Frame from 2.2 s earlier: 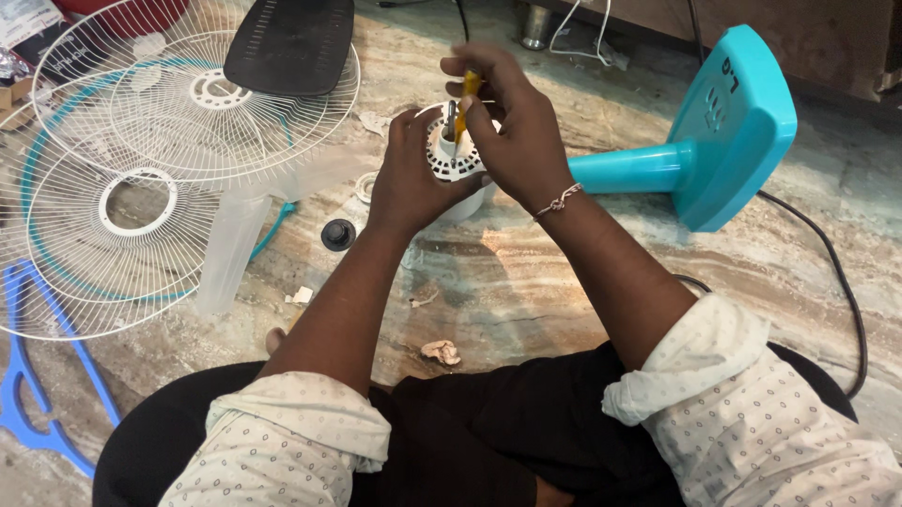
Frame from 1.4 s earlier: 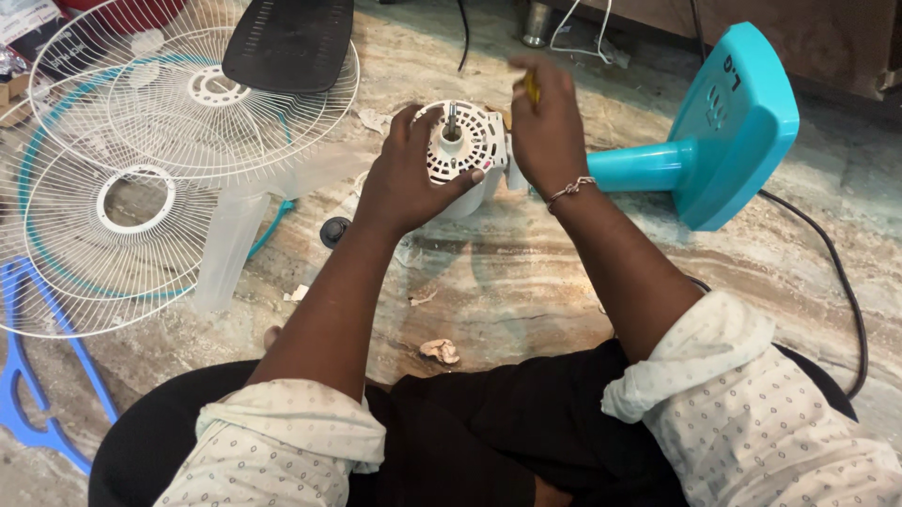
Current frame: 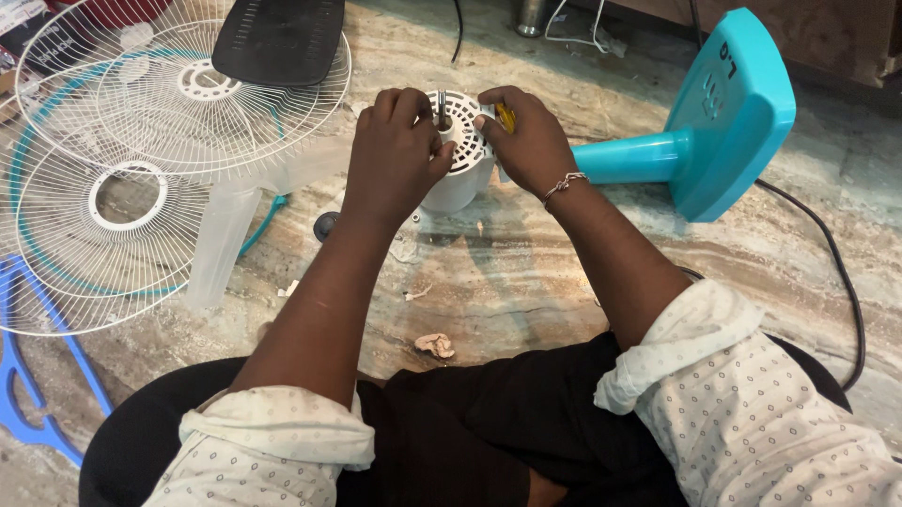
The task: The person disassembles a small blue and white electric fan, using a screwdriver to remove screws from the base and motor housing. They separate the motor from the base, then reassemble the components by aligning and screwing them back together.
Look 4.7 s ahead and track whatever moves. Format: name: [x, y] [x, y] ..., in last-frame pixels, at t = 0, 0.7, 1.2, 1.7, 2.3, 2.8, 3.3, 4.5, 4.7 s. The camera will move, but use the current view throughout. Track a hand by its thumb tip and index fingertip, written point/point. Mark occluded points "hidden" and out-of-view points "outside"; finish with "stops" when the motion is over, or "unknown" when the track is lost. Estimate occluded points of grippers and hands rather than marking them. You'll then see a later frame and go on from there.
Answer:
yellow-handled screwdriver: [505, 117] [504, 118] [503, 116] [501, 116] [501, 111] [513, 42] [475, 86] [440, 108] [433, 111]
left hand: [451, 150]/[433, 146] [454, 186]/[437, 182] [448, 259]/[443, 251] [425, 237]/[427, 230] [473, 162]/[428, 94] [486, 191]/[420, 90] [483, 216]/[427, 118] [478, 211]/[428, 117] [476, 207]/[420, 113]
right hand: [478, 122]/[487, 101] [475, 122]/[484, 102] [477, 123]/[485, 101] [476, 123]/[484, 102] [497, 119]/[497, 81] [494, 50]/[501, 20] [470, 66]/[479, 33] [423, 127]/[442, 98] [428, 124]/[428, 101]

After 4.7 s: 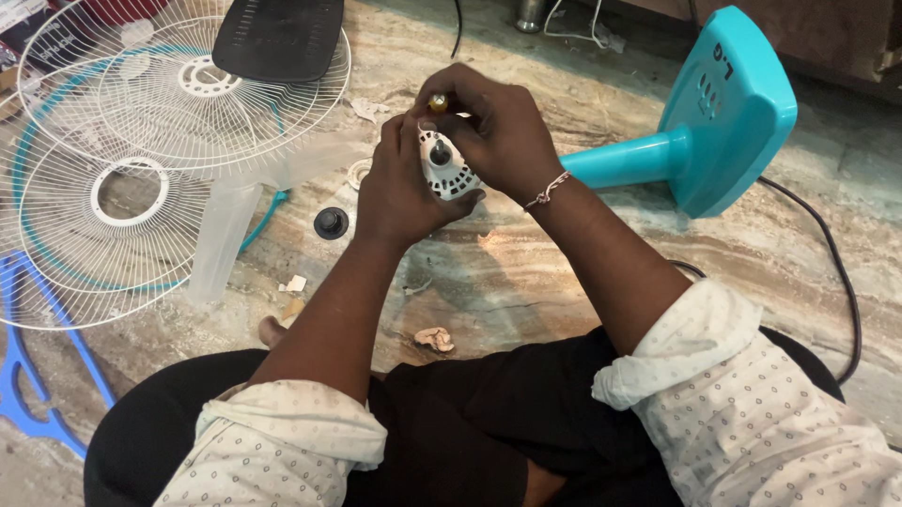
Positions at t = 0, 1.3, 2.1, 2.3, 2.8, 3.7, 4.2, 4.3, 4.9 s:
yellow-handled screwdriver: [437, 106] [449, 101] [449, 119] [452, 114] [460, 99] [454, 106] stops
right hand: [432, 119]/[432, 96] [441, 115]/[432, 76] [446, 114]/[431, 75] [445, 123]/[419, 78] [443, 109]/[439, 61] [445, 117]/[427, 66] [433, 125]/[425, 71] [437, 119]/[429, 68] [453, 136]/[402, 93]

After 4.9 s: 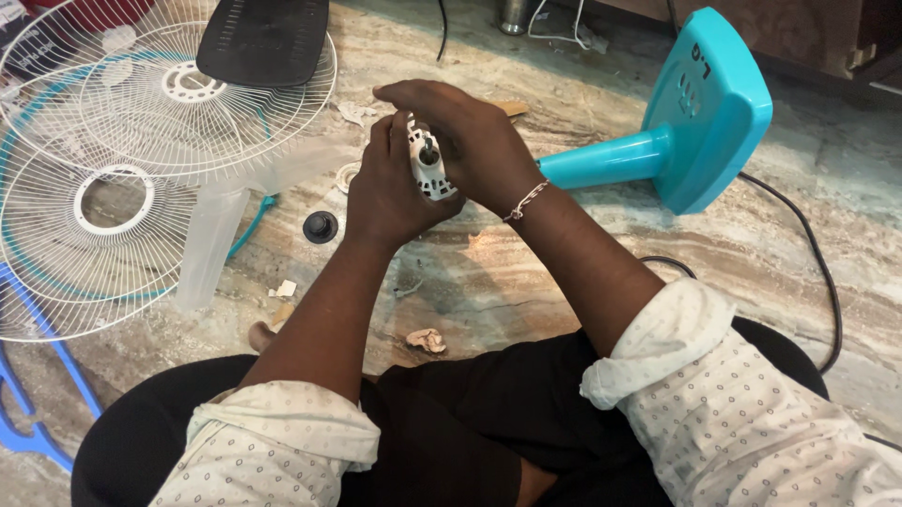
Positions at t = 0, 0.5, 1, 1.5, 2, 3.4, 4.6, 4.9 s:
yellow-handled screwdriver: [437, 100] [438, 100] [445, 100] [441, 102] [463, 95] [439, 106] [444, 128] [459, 107]
right hand: [438, 134]/[385, 91] [438, 115]/[418, 63] [427, 117]/[427, 77] [428, 119]/[408, 58] [445, 98]/[451, 47] [439, 129]/[412, 79] [443, 141]/[428, 110] [465, 119]/[448, 68]

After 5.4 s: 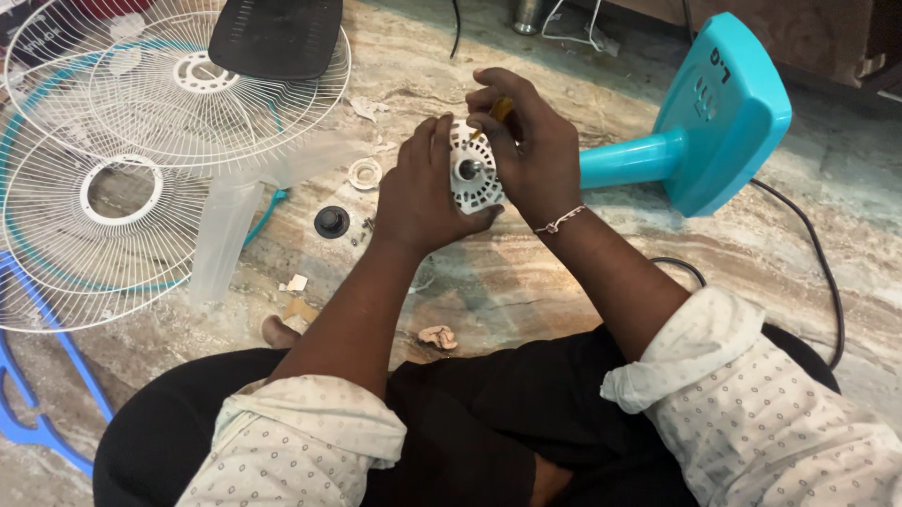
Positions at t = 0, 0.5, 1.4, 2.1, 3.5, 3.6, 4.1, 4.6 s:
yellow-handled screwdriver: [495, 114] [480, 115] [467, 104] [472, 126] [494, 161] hidden hidden hidden
right hand: [474, 119]/[480, 71] [469, 126]/[470, 84] [454, 124]/[451, 87] [451, 135]/[466, 122] [495, 165]/[517, 177] [490, 167]/[513, 171] [493, 144]/[512, 144] [485, 161]/[512, 165]

